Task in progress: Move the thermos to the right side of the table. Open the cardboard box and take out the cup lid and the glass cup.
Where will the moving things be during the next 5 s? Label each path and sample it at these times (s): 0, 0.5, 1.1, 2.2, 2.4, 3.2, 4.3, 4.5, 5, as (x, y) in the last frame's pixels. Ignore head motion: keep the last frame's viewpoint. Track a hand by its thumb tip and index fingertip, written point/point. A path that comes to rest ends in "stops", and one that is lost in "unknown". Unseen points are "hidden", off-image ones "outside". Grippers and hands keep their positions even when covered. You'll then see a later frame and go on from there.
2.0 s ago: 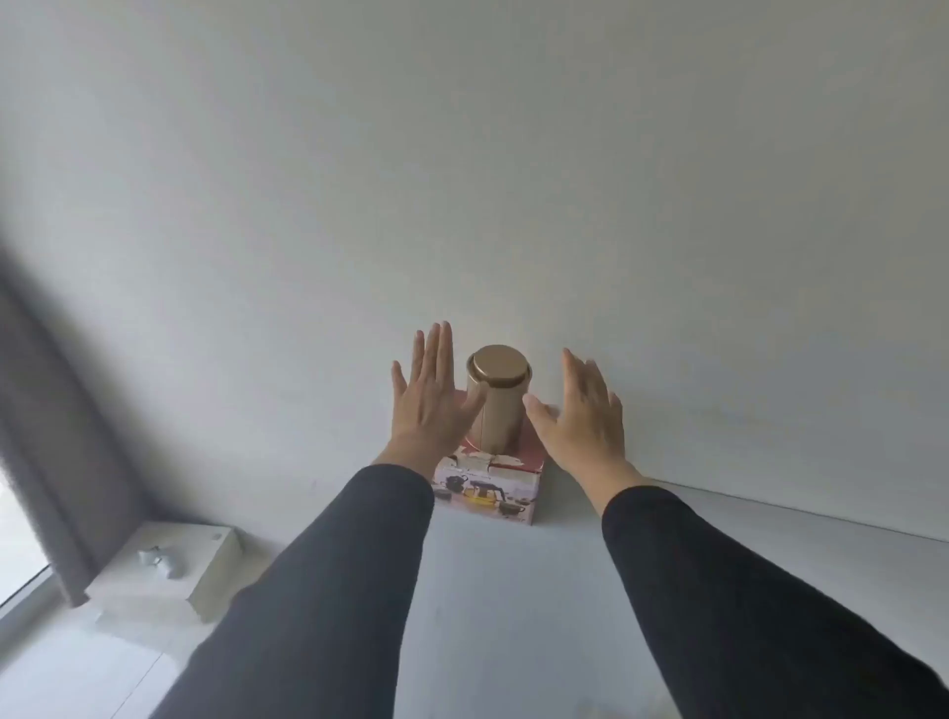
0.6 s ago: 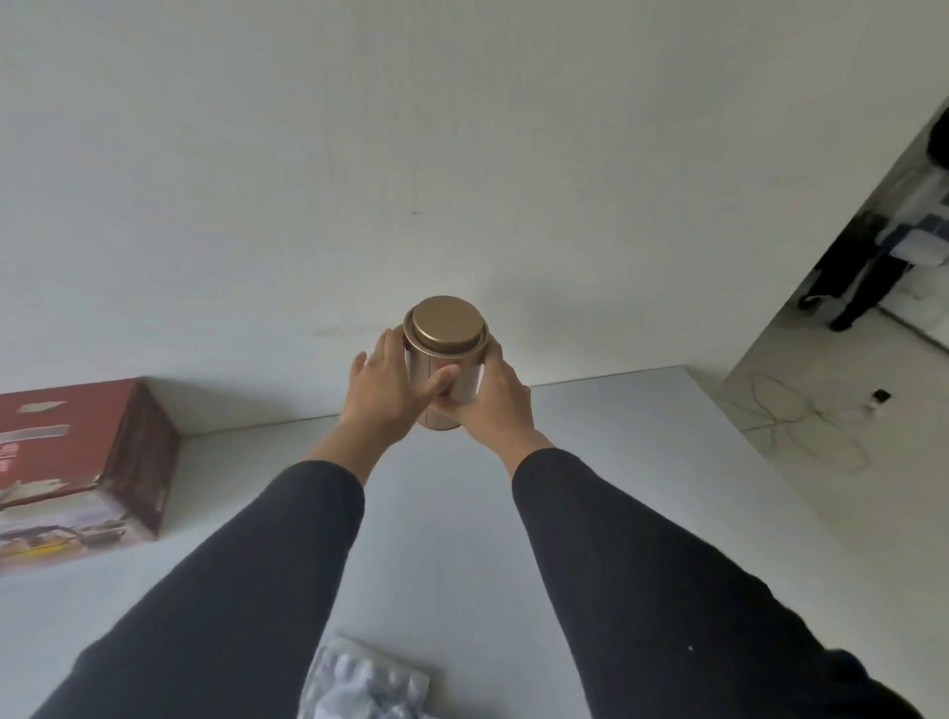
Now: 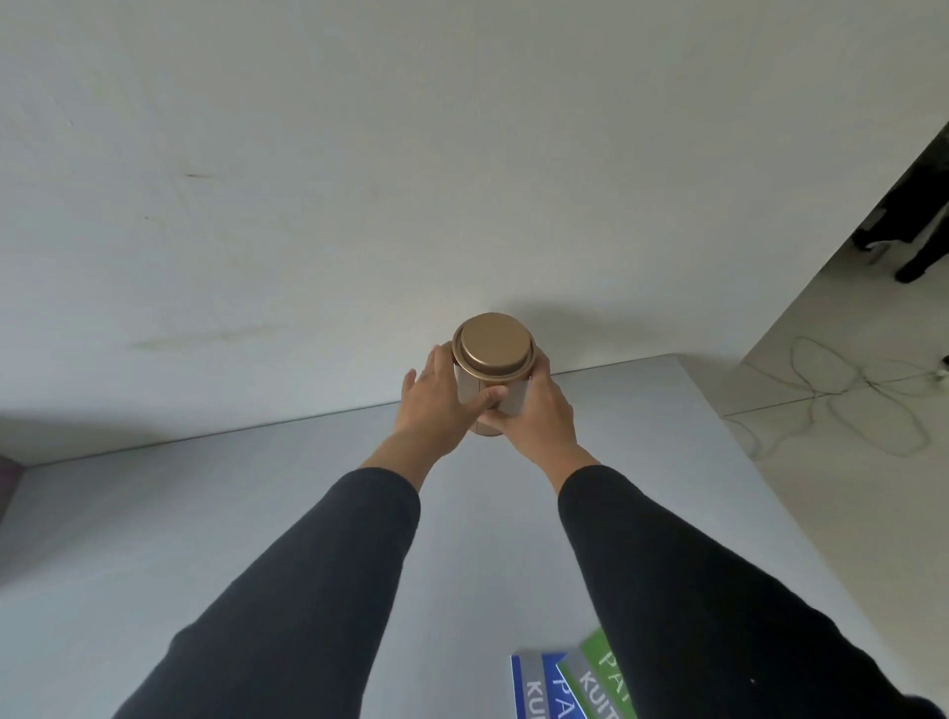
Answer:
red cardboard box: (7, 483) (7, 483) (7, 483) (7, 483) outside (21, 496) outside outside outside
left hand: (503, 383)/(459, 347) (513, 389)/(470, 353) (467, 411)/(411, 363) outside outside outside outside outside outside
right hand: (477, 407)/(522, 346) (487, 410)/(525, 352) (485, 447)/(538, 405) outside outside outside outside outside outside

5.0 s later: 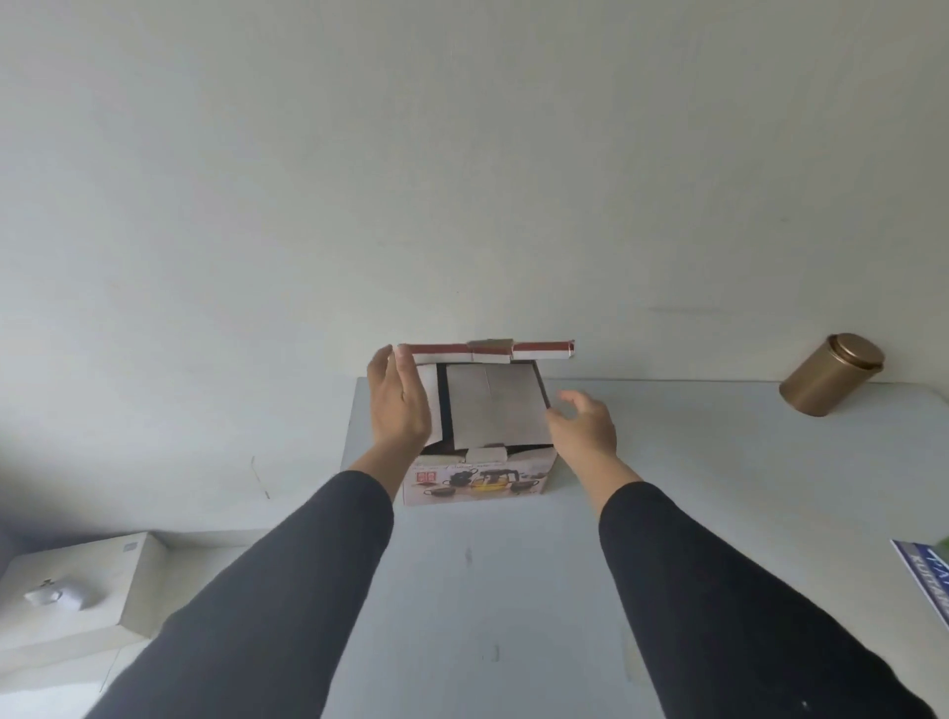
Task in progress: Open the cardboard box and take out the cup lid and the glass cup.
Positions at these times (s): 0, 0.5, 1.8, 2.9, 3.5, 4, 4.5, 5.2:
red cardboard box: (483, 424) (471, 429) (471, 426) (464, 430) stops
round wooden cup lid: hidden hidden (507, 411) (508, 400) (504, 400) (542, 372) (715, 386) (730, 406)
round wooden cup lid: hidden hidden (456, 455) (473, 455) (467, 454) (479, 407) (635, 373) (663, 406)
left hand: (397, 349)/(406, 348) (420, 339)/(405, 325) (391, 452)/(404, 429) (448, 441)/(442, 434) (454, 451)/(450, 447) (460, 387)/(448, 380) (612, 363)/(597, 365) (644, 396)/(631, 398)
right hand: (555, 407)/(558, 392) (514, 356)/(526, 326) (531, 402)/(524, 377) (496, 417)/(516, 371) (490, 426)/(519, 366) (520, 406)/(558, 334) (693, 411)/(735, 350) (719, 422)/(734, 382)

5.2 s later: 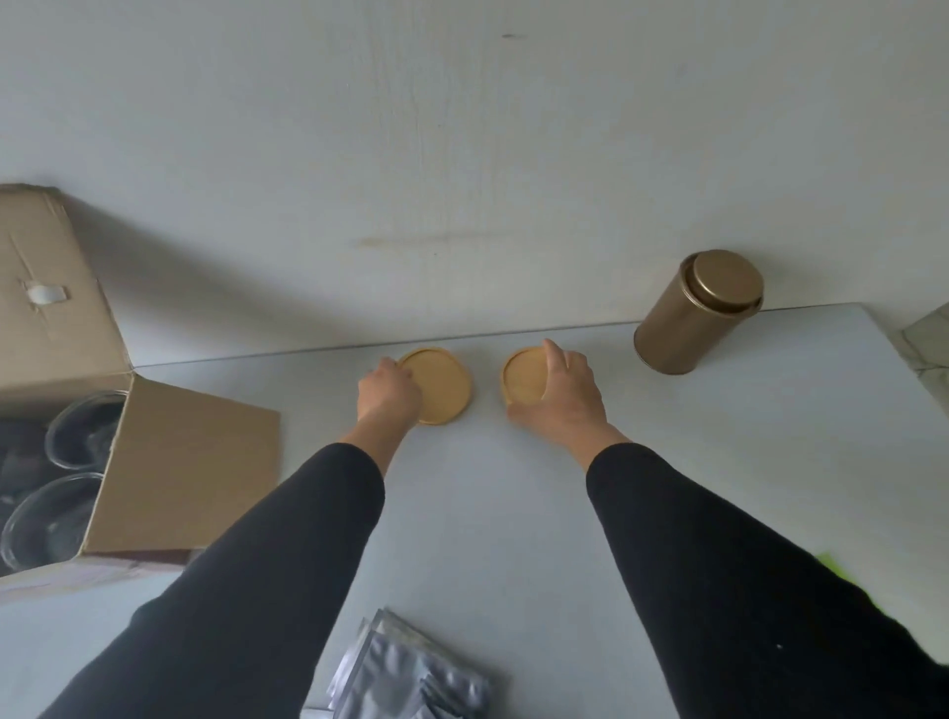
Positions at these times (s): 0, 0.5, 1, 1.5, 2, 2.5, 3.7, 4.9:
glass cup with black handle: (52, 523) (52, 523) (52, 523) (52, 523) (52, 523) (52, 523) (14, 496) (508, 478)
left hand: (396, 376)/(393, 374) (470, 392)/(401, 339) (464, 403)/(403, 353) (440, 398)/(359, 333) (198, 396)/(123, 317) outside outside (355, 554)/(300, 507)
right hand: (510, 406)/(548, 337) (506, 396)/(535, 326) (507, 402)/(542, 334) (501, 379)/(547, 312) (290, 394)/(348, 312) outside/(73, 486) outside/(58, 443) (461, 495)/(532, 444)

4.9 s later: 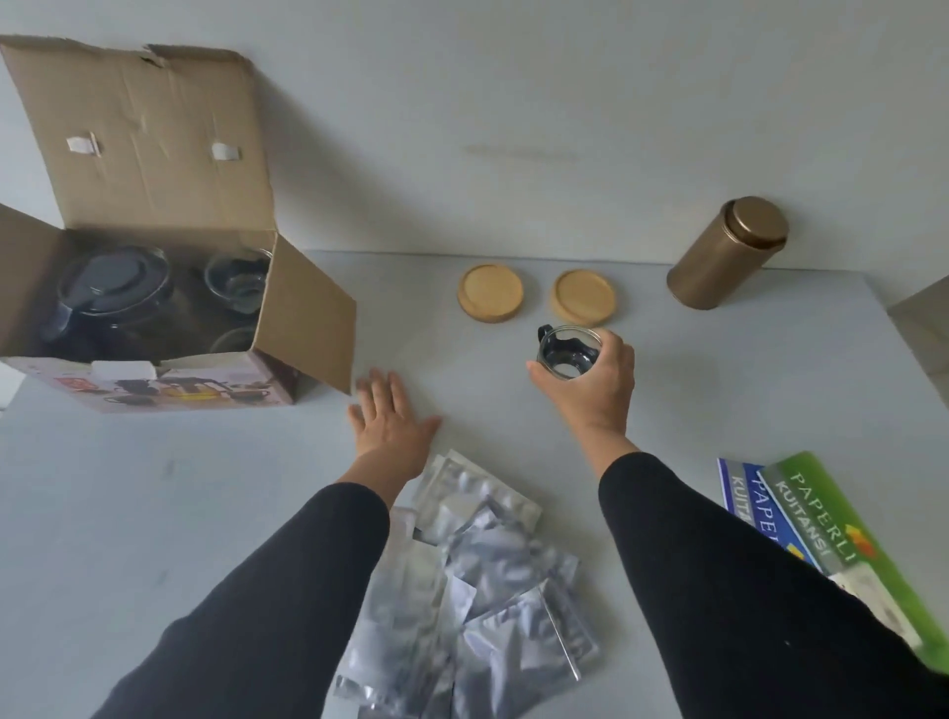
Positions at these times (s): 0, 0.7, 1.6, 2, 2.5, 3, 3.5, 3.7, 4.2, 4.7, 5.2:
glass cup with black handle: (569, 353) (590, 353) stops
glass cup with black handle: (239, 277) (239, 277) (239, 277) (239, 277) (227, 274) (315, 267) (484, 358) stops
left hand: (432, 409)/(387, 371) (436, 402)/(392, 365) (270, 446)/(225, 422) (281, 435)/(162, 412) (292, 434)/(177, 417) (281, 435)/(179, 414) (320, 436)/(215, 419) (319, 436)/(212, 419) (308, 444)/(194, 430) (284, 447)/(157, 425) (282, 443)/(157, 416)
right hand: (530, 363)/(589, 331) (559, 361)/(616, 334) (277, 304)/(319, 261) (213, 306)/(252, 251) (201, 300)/(254, 242) (267, 287)/(343, 251) (445, 367)/(504, 342) (453, 369)/(510, 345) (430, 329)/(479, 290) (193, 320)/(213, 303) (214, 347)/(226, 331)

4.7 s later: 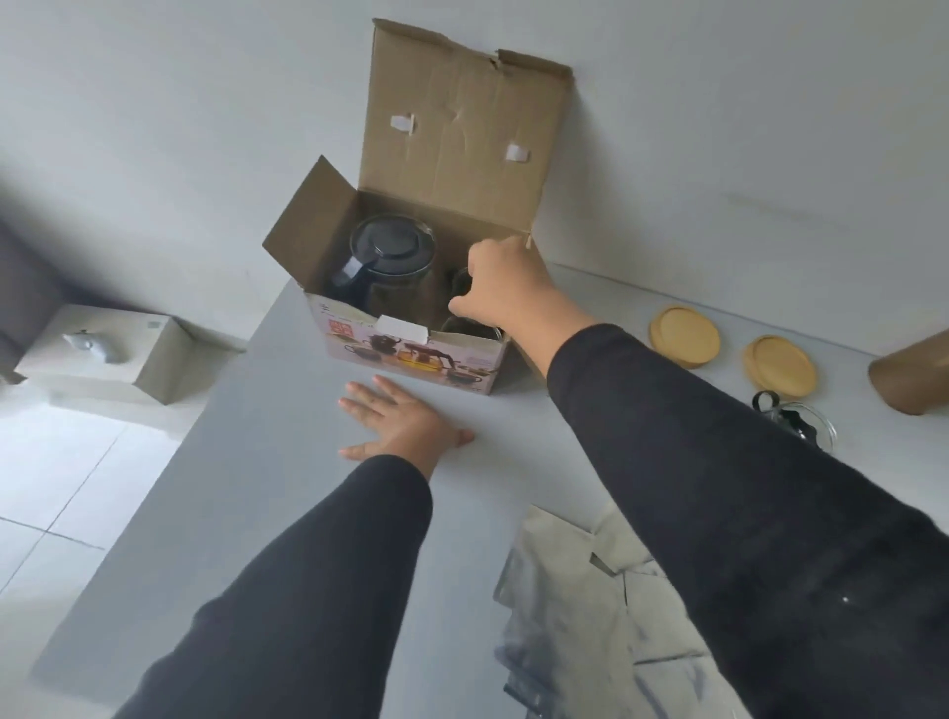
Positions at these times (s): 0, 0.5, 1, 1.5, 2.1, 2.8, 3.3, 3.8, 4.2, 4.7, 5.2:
glass cup with black handle: (469, 325) (464, 328) (469, 327) (473, 262) (770, 418) (784, 502) (798, 500) stops
glass cup with black handle: (463, 283) (463, 283) (463, 283) (463, 283) (463, 283) (463, 283) (463, 283) (463, 283) (463, 283) (467, 288) (479, 224)
left hand: (474, 432)/(370, 379) (474, 428)/(370, 371) (472, 428)/(371, 372) (475, 425)/(375, 370) (532, 423)/(447, 396) (549, 430)/(465, 402) (554, 435)/(466, 406) (492, 437)/(386, 401) (475, 418)/(372, 377) (424, 435)/(374, 379) (479, 416)/(371, 381)
right hand: (455, 299)/(478, 288) (455, 326)/(457, 312) (441, 332)/(455, 310) (437, 271)/(469, 216) (746, 412)/(791, 374) (751, 503)/(825, 484) (768, 489)/(845, 470) (582, 320)/(602, 300) (464, 296)/(475, 264) (467, 303)/(487, 255) (441, 249)/(505, 205)

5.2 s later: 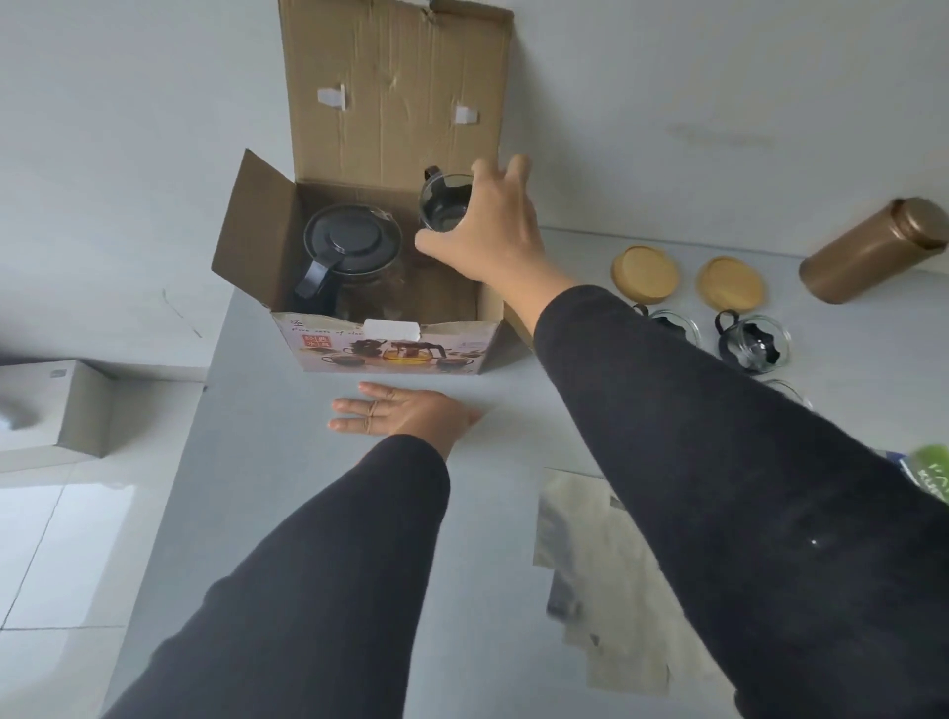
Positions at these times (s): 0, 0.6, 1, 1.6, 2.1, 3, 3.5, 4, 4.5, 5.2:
glass cup with black handle: (449, 203) (666, 375) (677, 405) (674, 402) (690, 412) (661, 412) (661, 412) (661, 412) (661, 412) hidden
glass teapot with black lid: (353, 256) (353, 256) (353, 256) (353, 256) (353, 256) (351, 248) (355, 249) (379, 244) (395, 235) (605, 102)
left hand: (480, 398)/(359, 388) (523, 428)/(427, 394) (517, 428)/(428, 392) (517, 427)/(428, 391) (522, 428)/(431, 393) (375, 433)/(303, 386) (376, 430)/(305, 384) (391, 423)/(308, 385) (393, 437)/(306, 386) (445, 445)/(338, 391)
right hand: (414, 237)/(469, 177) (623, 390)/(684, 344) (643, 421)/(693, 375) (643, 419)/(687, 367) (665, 401)/(705, 362) (299, 274)/(338, 296) (282, 284)/(307, 299) (308, 274)/(333, 275) (316, 272)/(336, 266) (540, 197)/(563, 188)

